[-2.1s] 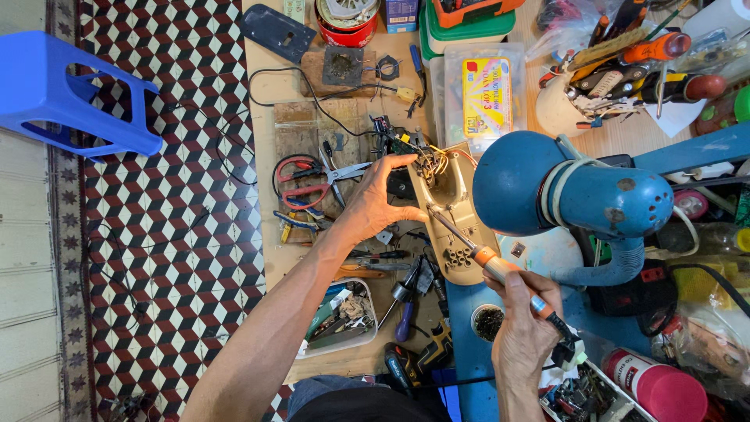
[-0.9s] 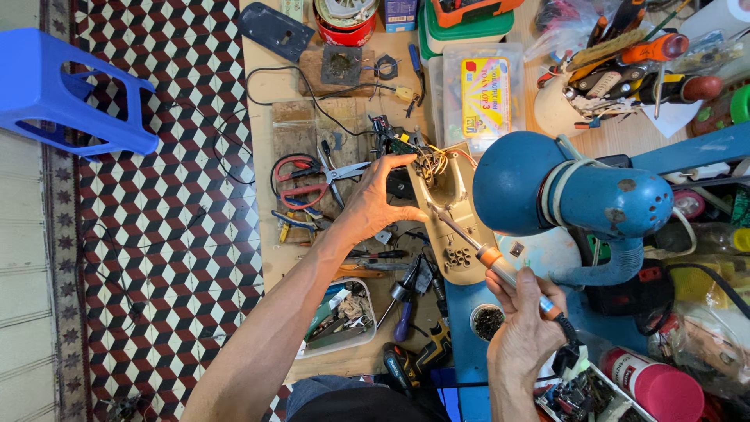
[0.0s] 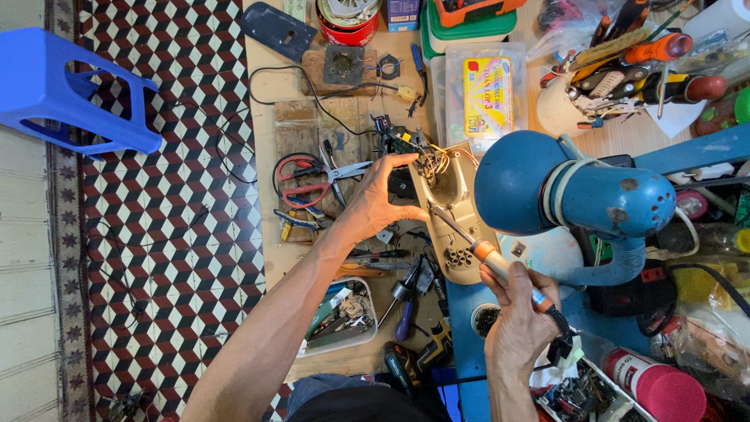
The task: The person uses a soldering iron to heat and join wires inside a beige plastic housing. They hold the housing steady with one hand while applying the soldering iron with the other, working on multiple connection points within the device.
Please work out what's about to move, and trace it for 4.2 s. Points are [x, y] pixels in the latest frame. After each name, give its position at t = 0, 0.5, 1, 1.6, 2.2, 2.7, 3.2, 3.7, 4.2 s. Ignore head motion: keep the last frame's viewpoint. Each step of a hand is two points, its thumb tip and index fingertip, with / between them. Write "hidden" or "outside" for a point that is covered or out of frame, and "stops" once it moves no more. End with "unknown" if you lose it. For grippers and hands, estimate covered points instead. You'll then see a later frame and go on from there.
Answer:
right hand: [519, 268]/[518, 271] [517, 275]/[524, 273] [521, 268]/[523, 268] [525, 280]/[527, 283] [496, 280]/[508, 275] [500, 283]/[515, 275] [506, 285]/[518, 275] [510, 283]/[519, 275] [516, 282]/[526, 273]

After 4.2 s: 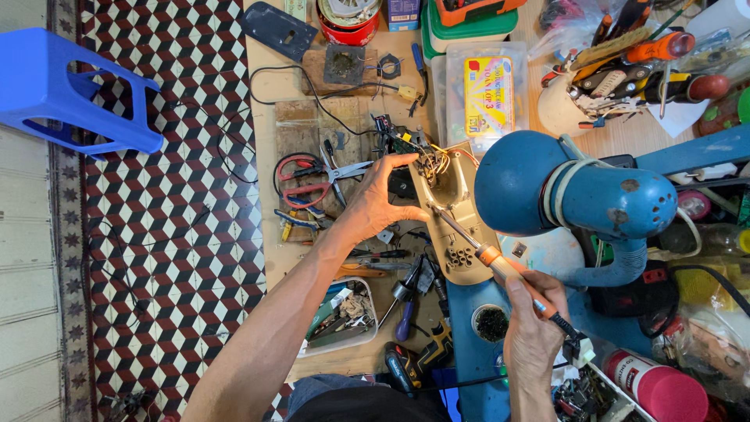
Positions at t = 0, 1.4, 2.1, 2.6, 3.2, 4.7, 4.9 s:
right hand: [517, 282]/[527, 272] [513, 282]/[523, 275] [514, 283]/[526, 276] [518, 288]/[528, 278] [524, 274]/[525, 273] [531, 271]/[528, 273] [533, 276]/[529, 278]

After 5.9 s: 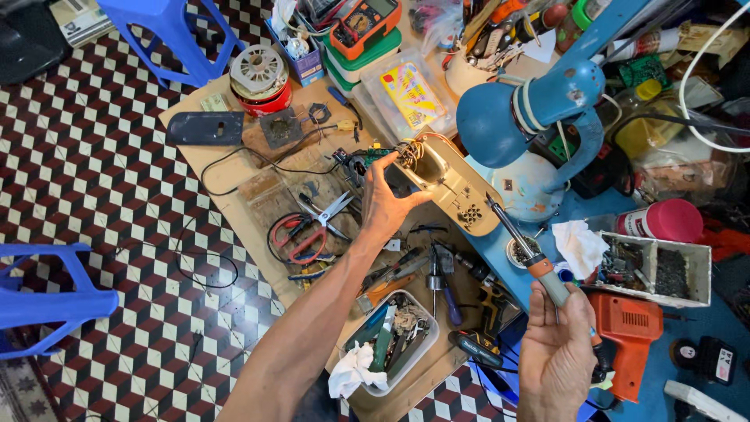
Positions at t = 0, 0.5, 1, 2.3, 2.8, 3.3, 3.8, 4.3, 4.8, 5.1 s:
orange and gray soldering iron: [544, 272] [511, 299] [481, 291] [452, 290] [457, 278] [460, 277] [460, 281] [462, 283] [463, 281] [471, 281]
beige plastic housing with wires: [448, 184] [446, 189] [444, 192] [441, 200] stops
left hand: [430, 194]/[393, 151] [408, 205]/[409, 188] [414, 209]/[415, 201] [412, 221]/[419, 150] [412, 220]/[429, 147] stops
right hand: [583, 299]/[574, 291] [525, 319]/[533, 316] [492, 302]/[501, 304] [464, 299]/[474, 306] [468, 289]/[480, 292] [471, 287]/[485, 291] [471, 290]/[484, 297] [476, 292]/[488, 300] [477, 290]/[486, 296] [486, 291]/[497, 294]

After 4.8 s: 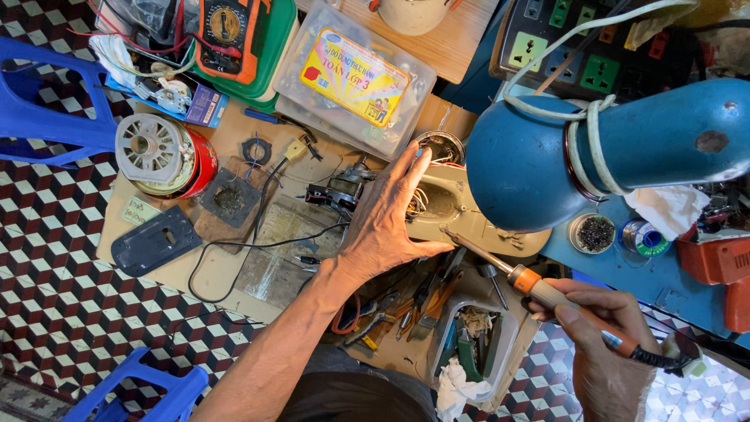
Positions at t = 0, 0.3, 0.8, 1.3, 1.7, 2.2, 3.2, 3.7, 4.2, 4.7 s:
right hand: [567, 304]/[578, 300] [579, 302]/[591, 293] [570, 297]/[576, 289] [571, 295]/[576, 287] [572, 294]/[578, 286] [574, 293]/[583, 285] stops

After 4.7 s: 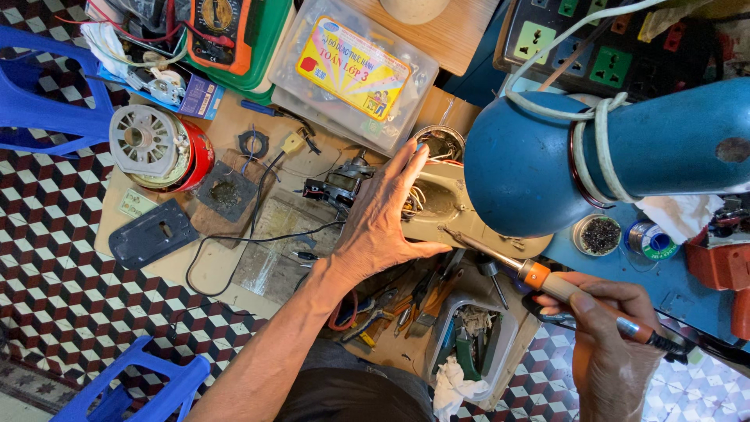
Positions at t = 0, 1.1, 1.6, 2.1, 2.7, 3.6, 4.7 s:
orange and gray soldering iron: [552, 285] [564, 241] [566, 243] [568, 243] [570, 242] [568, 234] [570, 235]
right hand: [582, 294]/[586, 287] [607, 231]/[596, 236] [609, 233]/[600, 243] [613, 234]/[600, 244] [611, 230]/[602, 244] [604, 222]/[597, 225] [606, 221]/[598, 229]

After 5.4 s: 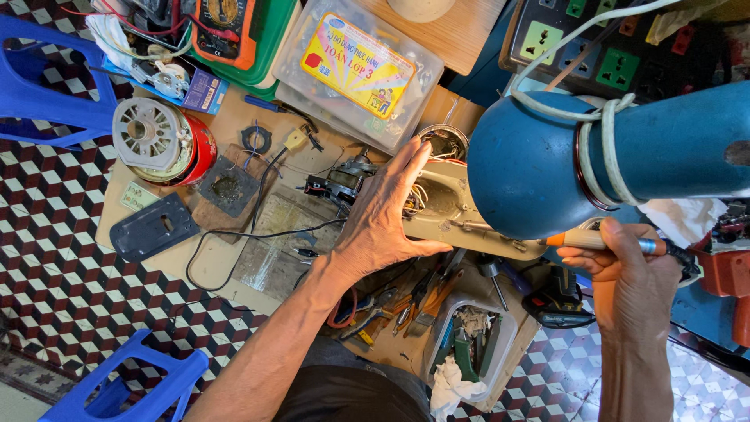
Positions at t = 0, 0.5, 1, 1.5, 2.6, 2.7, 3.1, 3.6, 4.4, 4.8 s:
orange and gray soldering iron: [571, 238] [576, 236] [586, 251] [590, 299] [527, 313] [525, 314] [526, 316] [529, 319] [550, 313] [547, 312]
beige plastic housing with wires: [470, 211] [469, 212] [468, 212] [470, 213] [466, 227] [466, 228] [466, 226] [466, 226] [463, 218] [462, 217]
left hand: [445, 252]/[424, 145] [445, 253]/[422, 147] [444, 253]/[423, 146] [446, 254]/[427, 148] [448, 276]/[437, 173] [449, 276]/[439, 174] [449, 277]/[440, 174] [450, 276]/[439, 173] [440, 264]/[428, 159] [440, 260]/[425, 156]
right hand: [610, 226]/[603, 238] [615, 225]/[605, 236] [618, 254]/[627, 239] [643, 324]/[621, 304] [532, 310]/[567, 323] [528, 310]/[564, 324] [531, 315]/[568, 327] [531, 329]/[572, 336] [574, 342]/[591, 323] [566, 341]/[586, 325]

